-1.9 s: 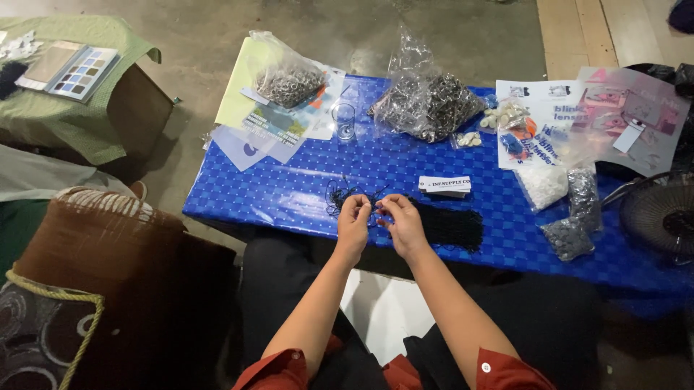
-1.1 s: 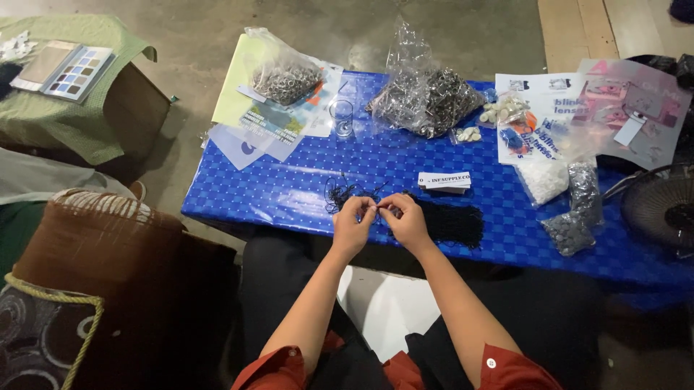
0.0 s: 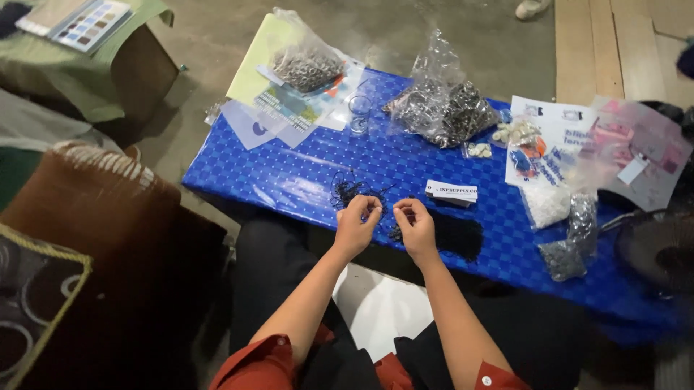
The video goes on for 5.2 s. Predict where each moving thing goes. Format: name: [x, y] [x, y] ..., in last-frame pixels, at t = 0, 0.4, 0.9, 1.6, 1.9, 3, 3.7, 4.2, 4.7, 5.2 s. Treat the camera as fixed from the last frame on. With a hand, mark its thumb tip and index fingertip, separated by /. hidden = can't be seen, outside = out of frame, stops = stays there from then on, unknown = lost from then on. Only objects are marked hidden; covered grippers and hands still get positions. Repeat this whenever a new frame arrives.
left hand: [379, 209]/[381, 210] [384, 212]/[386, 211] [387, 214]/[391, 214] [394, 217]/[397, 215] [392, 218]/[394, 217] [390, 221]/[390, 222] [383, 200]/[387, 201] [375, 193]/[375, 185] [358, 174]/[354, 162] [350, 181]/[354, 157]
right hand: [395, 209]/[393, 208] [392, 213]/[394, 212] [397, 213]/[398, 214] [399, 216]/[399, 214] [396, 215]/[395, 214] [395, 221]/[394, 218] [420, 203]/[418, 199] [396, 219]/[397, 211] [414, 210]/[417, 203] [422, 208]/[423, 202]

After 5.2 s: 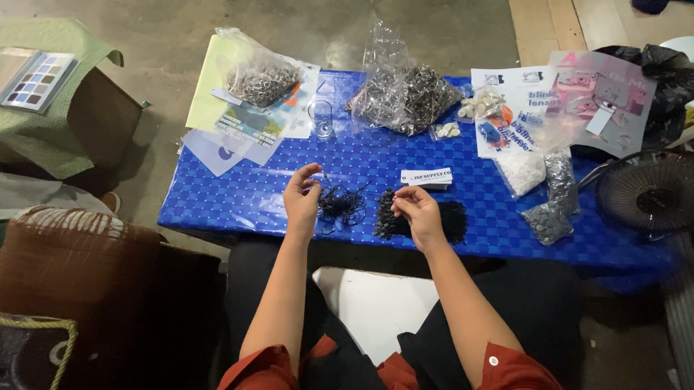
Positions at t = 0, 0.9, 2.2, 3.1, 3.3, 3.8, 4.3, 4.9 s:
black hang tag string: [358, 197] [358, 195] [368, 196] [396, 192] [407, 194] [417, 200] [420, 200] hidden
left hand: [319, 189]/[317, 165] [309, 193]/[310, 185] [360, 183]/[359, 180] [367, 178]/[366, 178] [369, 179]/[368, 179] [378, 201]/[382, 197] [384, 199]/[384, 196] [350, 212]/[353, 209]
right hand: [395, 201]/[396, 194] [406, 196]/[408, 189] [375, 212]/[373, 202] [416, 193]/[416, 201] [435, 198]/[434, 206] [454, 208]/[450, 206] stops

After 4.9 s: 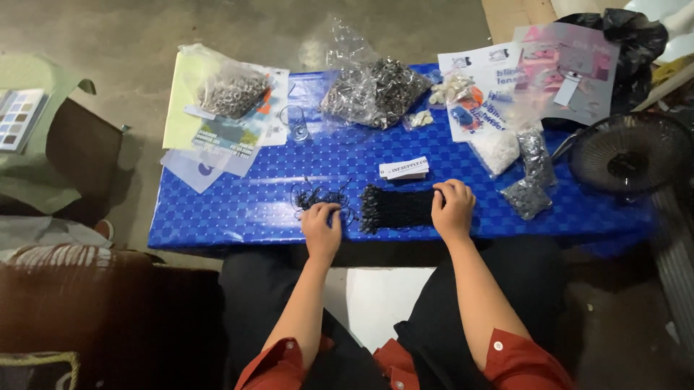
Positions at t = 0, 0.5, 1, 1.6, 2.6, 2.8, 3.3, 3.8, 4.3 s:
black hang tag string: hidden [349, 212] [358, 211] [357, 210] [360, 199] [361, 200] [361, 203] [361, 209] [366, 212]
left hand: [336, 213]/[339, 209] [350, 219]/[351, 215] [356, 214]/[358, 213] [346, 209]/[346, 207] [317, 202]/[318, 200] [318, 201]/[318, 200] [340, 203]/[338, 199] [359, 209]/[357, 205] [369, 215]/[366, 205]
right hand: [438, 191]/[435, 190] [433, 191]/[427, 189] [363, 213]/[360, 210] [371, 217]/[364, 212] [402, 193]/[399, 192] [404, 191]/[402, 191] [384, 205]/[381, 201] [364, 211]/[363, 208] [367, 209]/[365, 212]

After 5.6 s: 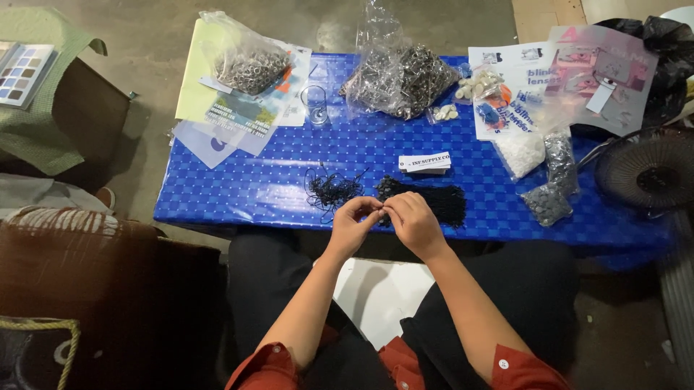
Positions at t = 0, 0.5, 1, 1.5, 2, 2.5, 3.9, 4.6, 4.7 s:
black hang tag string: [384, 209] [385, 207] [394, 202] [410, 204] [426, 189] [423, 190] hidden hidden hidden
black hang tag string: hidden hidden hidden hidden hidden hidden [359, 181] [376, 198] [385, 201]
left hand: [386, 213]/[383, 204] [379, 211]/[377, 207] [395, 214]/[387, 188] [393, 214]/[399, 213] [390, 200]/[393, 195] [384, 190]/[383, 185] [357, 171]/[358, 166] [369, 196]/[365, 174] [377, 201]/[381, 183]
right hand: [383, 206]/[383, 208] [389, 204]/[390, 206] [398, 195]/[400, 196] [432, 183]/[435, 184] [471, 180]/[476, 179] [459, 199]/[462, 198] [417, 194]/[414, 187] [392, 214]/[391, 214] [390, 216]/[390, 215]

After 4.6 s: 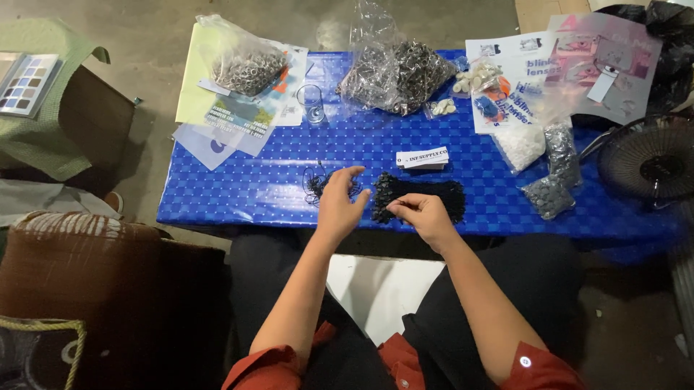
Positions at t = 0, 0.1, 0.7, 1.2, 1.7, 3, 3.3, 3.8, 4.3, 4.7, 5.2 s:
black hang tag string: [374, 193] [383, 196] [392, 204] [393, 201] [400, 204] [387, 204] [383, 205] [425, 191] [422, 183] [422, 183] hidden
left hand: [367, 191]/[363, 170] [375, 196]/[378, 178] [389, 207]/[389, 204] [386, 201]/[388, 204] [399, 208]/[398, 202] [375, 196]/[379, 196] [356, 188]/[363, 189] [388, 205]/[389, 200] [391, 184]/[396, 183] [390, 187]/[393, 186] [352, 179]/[354, 175]
right hand: [391, 209]/[390, 209] [390, 211]/[389, 210] [399, 206]/[396, 198] [402, 200]/[400, 202] [403, 199]/[402, 201] [398, 210]/[396, 219] [399, 218]/[406, 234] [468, 172]/[467, 192] [450, 183]/[454, 199] [452, 184]/[454, 195] [451, 182]/[455, 188]

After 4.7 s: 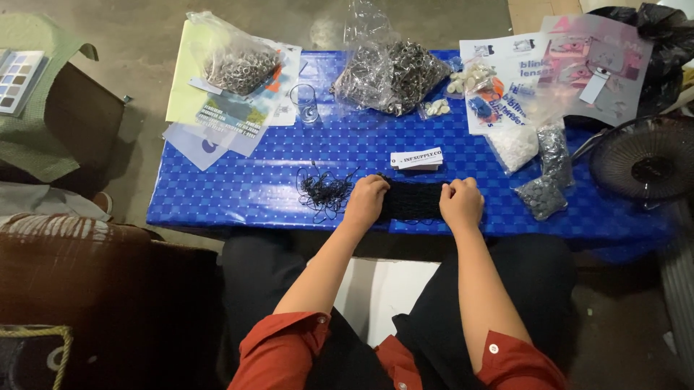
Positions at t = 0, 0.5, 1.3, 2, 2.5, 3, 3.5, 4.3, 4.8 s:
black hang tag string: hidden hidden [364, 186] [407, 177] [417, 180] hidden hidden hidden hidden
black hang tag string: hidden hidden hidden hidden hidden hidden [346, 191] [366, 194] [405, 196]
left hand: [385, 189]/[388, 188] [346, 181]/[348, 176] [362, 183]/[362, 174] [362, 178]/[366, 170] [379, 182]/[380, 178] [343, 193]/[347, 189] [349, 193]/[346, 190] [346, 178]/[348, 172] [369, 200]/[371, 193]
right hand: [447, 186]/[449, 197] [446, 184]/[449, 190] [373, 215]/[364, 200] [450, 176]/[449, 168] [456, 179]/[453, 175] [456, 185]/[451, 182] [454, 181]/[447, 180] [384, 209]/[382, 204] [445, 200]/[441, 199]

